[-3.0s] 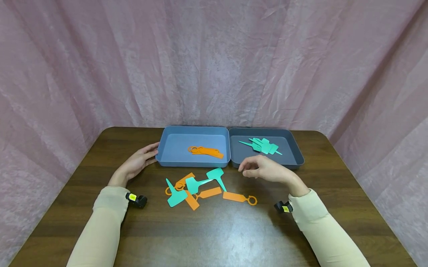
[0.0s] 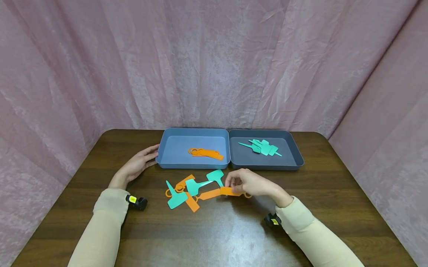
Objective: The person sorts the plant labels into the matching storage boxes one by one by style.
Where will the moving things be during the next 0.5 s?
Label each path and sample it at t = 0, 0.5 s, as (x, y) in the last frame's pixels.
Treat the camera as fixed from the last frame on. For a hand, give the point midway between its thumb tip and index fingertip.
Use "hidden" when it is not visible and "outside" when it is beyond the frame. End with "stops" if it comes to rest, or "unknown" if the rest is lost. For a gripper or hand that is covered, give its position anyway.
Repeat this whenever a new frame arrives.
right hand: (229, 189) (225, 181)

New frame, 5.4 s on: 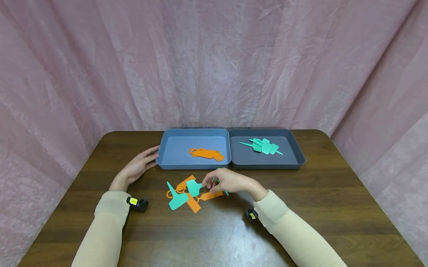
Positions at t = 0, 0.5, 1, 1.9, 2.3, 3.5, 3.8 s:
orange plant label with ring: (209, 196) (208, 196) (209, 198) (209, 196) (209, 196) (215, 179) (217, 166)
right hand: (205, 189) (205, 196) (210, 194) (209, 193) (210, 193) (213, 177) (213, 164)

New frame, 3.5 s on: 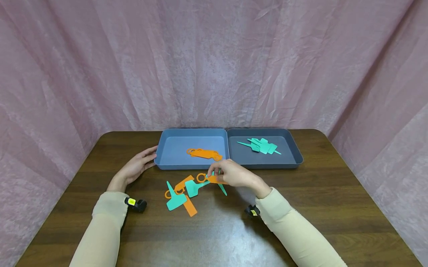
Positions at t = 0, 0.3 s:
orange plant label with ring: (213, 179) (215, 166)
right hand: (212, 177) (212, 164)

